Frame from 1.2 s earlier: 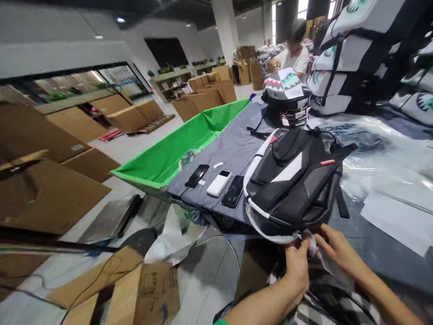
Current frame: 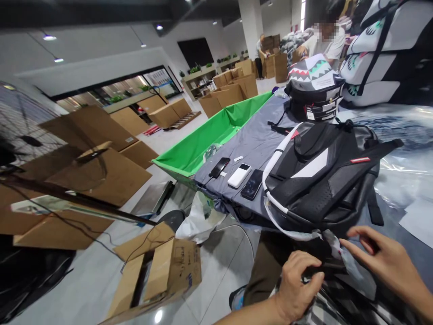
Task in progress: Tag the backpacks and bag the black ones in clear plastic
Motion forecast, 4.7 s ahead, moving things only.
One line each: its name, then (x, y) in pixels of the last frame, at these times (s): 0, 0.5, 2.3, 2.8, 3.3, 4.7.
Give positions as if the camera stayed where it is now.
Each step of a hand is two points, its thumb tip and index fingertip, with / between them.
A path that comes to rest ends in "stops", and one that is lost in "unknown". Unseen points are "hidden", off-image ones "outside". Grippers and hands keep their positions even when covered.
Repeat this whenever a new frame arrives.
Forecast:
black backpack with white trim: (322, 177) (321, 174) hidden (340, 203) (325, 191) (327, 181)
left hand: (323, 271)/(321, 260) (309, 235)/(306, 236) unknown
right hand: (335, 241)/(339, 238) (328, 234)/(323, 232) unknown

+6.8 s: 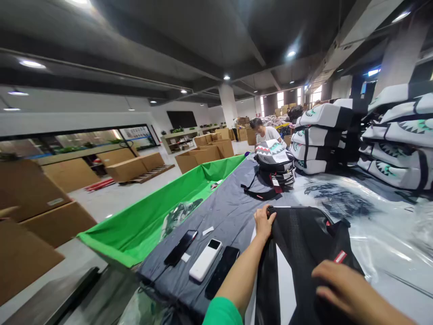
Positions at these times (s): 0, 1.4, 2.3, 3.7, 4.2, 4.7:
black backpack with white trim: (306, 269) (314, 282) (305, 262) (303, 270) (306, 265) (301, 253)
left hand: (274, 213)/(271, 205) (335, 240)/(332, 221) unknown
right hand: (319, 285)/(316, 278) (366, 255)/(376, 256) (306, 223)/(307, 209) (300, 226)/(303, 222) unknown

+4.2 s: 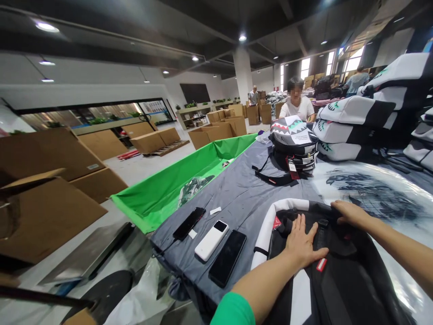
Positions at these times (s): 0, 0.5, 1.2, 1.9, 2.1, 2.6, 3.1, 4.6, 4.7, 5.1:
black backpack with white trim: (322, 269) (318, 254) (319, 250) (316, 287) (317, 289) (322, 296) (325, 282) (321, 274) (321, 274) (322, 282)
clear plastic bag: (375, 203) (375, 203) (375, 203) (375, 203) (375, 203) (375, 203) (375, 203) (390, 225) (392, 225) (391, 229)
left hand: (330, 250)/(318, 222) (328, 244)/(322, 222) (325, 238)/(314, 215) (310, 225)/(313, 220) outside (329, 318)/(332, 302) (329, 302)/(327, 263) (327, 273)/(325, 247) (326, 273)/(325, 247) (324, 256)/(318, 241)

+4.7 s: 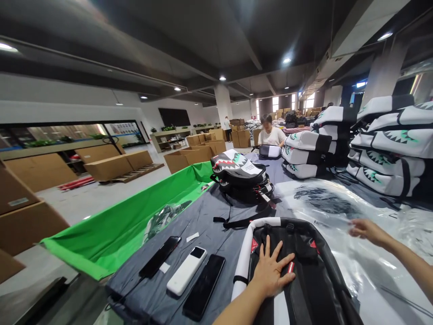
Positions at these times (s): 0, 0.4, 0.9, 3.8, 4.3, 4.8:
black backpack with white trim: (292, 280) (291, 289) (289, 301) (303, 322) (301, 301) (298, 283)
clear plastic bag: (345, 227) (338, 236) (325, 240) (313, 281) (308, 286) (303, 291)
left hand: (296, 277)/(294, 254) (292, 260)/(288, 249) (268, 255)/(267, 238) outside unknown
right hand: (348, 225)/(350, 226) (293, 232)/(302, 233) (300, 221)/(299, 229) unknown

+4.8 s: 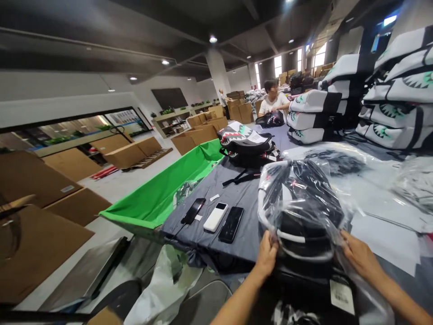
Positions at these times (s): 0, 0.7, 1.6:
bunch of hang tags: (342, 296) (362, 307) (370, 313)
left hand: (274, 237)/(269, 235) (339, 282)/(335, 284) (345, 285)/(334, 294)
right hand: (341, 240)/(337, 241) (375, 289)/(367, 274) (387, 320)/(376, 323)

